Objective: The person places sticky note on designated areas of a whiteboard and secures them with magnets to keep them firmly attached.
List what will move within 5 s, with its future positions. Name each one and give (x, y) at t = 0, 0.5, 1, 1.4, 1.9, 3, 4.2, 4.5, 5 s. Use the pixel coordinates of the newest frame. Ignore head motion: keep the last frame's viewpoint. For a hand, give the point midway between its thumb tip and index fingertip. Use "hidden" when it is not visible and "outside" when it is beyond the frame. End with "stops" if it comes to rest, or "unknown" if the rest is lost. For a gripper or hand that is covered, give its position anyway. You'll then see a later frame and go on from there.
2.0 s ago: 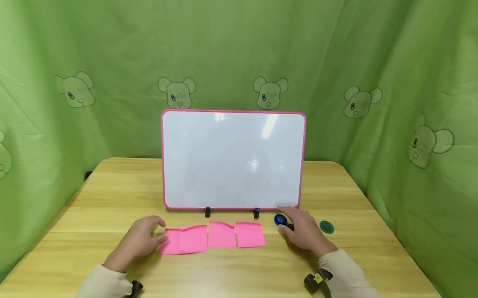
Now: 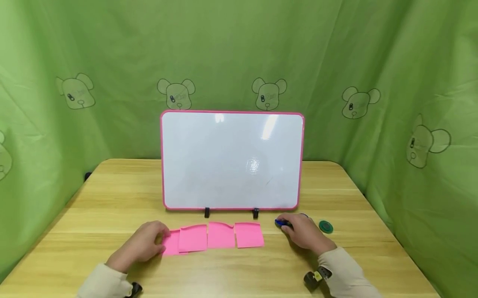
pink sticky note: (171, 243) (165, 240) (159, 239) (157, 231) (162, 220) (168, 220) (175, 212) (177, 210) (176, 206)
pink sticky note: (193, 238) (188, 238) (184, 240) (180, 237) (190, 245) stops
round blue magnet: (282, 222) (282, 221) (283, 221) (283, 222) (282, 221) (280, 211) (273, 198) (271, 194) (268, 188)
left hand: (180, 240) (175, 231) (172, 225) (172, 219) (171, 209) (175, 210) (182, 202) (183, 201) (182, 197)
right hand: (290, 221) (292, 220) (293, 220) (294, 219) (293, 217) (291, 208) (286, 195) (284, 192) (281, 186)

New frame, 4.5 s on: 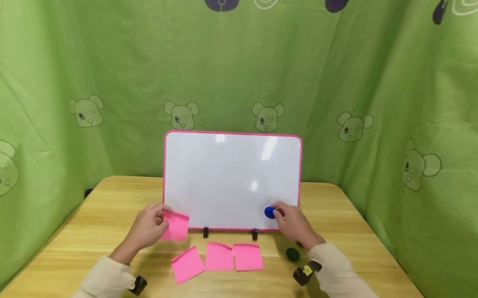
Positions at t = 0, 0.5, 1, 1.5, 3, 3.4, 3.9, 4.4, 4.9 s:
pink sticky note: (176, 226) (175, 222) (176, 219) (180, 212) (187, 184) (189, 178) (188, 173) (189, 167) (190, 162)
round blue magnet: (270, 212) (267, 205) (262, 200) (258, 193) (250, 173) (246, 169) (238, 166) (230, 164) (225, 162)
left hand: (182, 217) (182, 213) (182, 210) (186, 203) (191, 178) (192, 172) (191, 168) (193, 161) (194, 158)
right hand: (283, 209) (281, 203) (274, 197) (271, 190) (264, 172) (259, 169) (251, 166) (242, 163) (238, 161)

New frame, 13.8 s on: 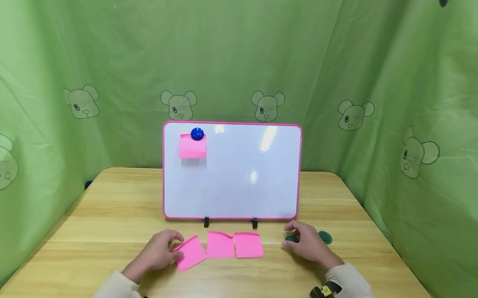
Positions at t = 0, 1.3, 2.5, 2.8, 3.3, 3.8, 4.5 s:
pink sticky note: (190, 252) (189, 251) (186, 229) (186, 222) (189, 211) (195, 204) (202, 192)
round green magnet: (291, 240) (293, 236) (290, 227) (290, 221) (290, 213) (290, 203) (287, 190)
left hand: (197, 247) (200, 245) (193, 227) (197, 219) (200, 210) (204, 205) (211, 191)
right hand: (294, 235) (297, 232) (298, 219) (299, 216) (298, 208) (298, 199) (295, 189)

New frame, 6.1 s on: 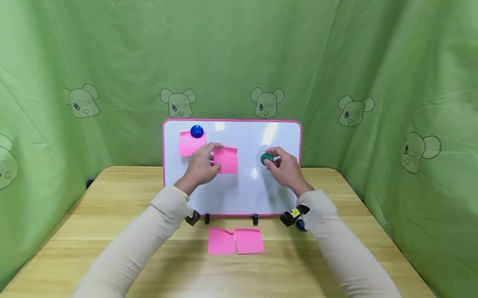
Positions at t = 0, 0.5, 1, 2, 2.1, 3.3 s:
pink sticky note: (226, 161) (229, 155) (234, 148) (233, 143) stops
round green magnet: (267, 159) (256, 149) (247, 142) (242, 133) (241, 133) (235, 129)
left hand: (234, 156) (237, 151) (240, 149) (240, 141) stops
right hand: (276, 157) (267, 147) (259, 140) (255, 131) (254, 131) (249, 126)

